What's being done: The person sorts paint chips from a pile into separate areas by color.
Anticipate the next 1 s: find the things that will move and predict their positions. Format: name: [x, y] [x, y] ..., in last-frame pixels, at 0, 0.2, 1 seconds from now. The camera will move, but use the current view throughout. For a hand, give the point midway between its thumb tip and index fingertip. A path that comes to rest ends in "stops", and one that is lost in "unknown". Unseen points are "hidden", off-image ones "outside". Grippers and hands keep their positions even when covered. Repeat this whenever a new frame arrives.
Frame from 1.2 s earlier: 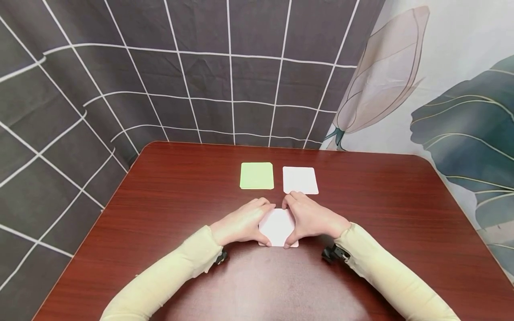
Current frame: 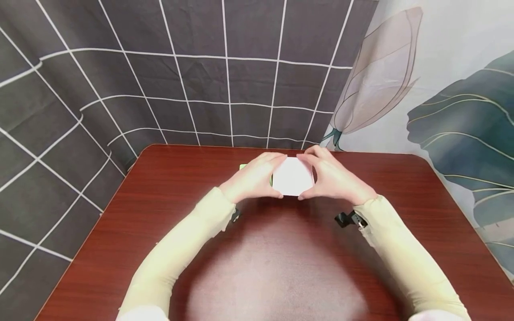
pale pink square paint chip: [292, 177] [298, 164] [299, 179]
left hand: [288, 176] [293, 163] [296, 178]
right hand: [302, 178] [308, 165] [308, 179]

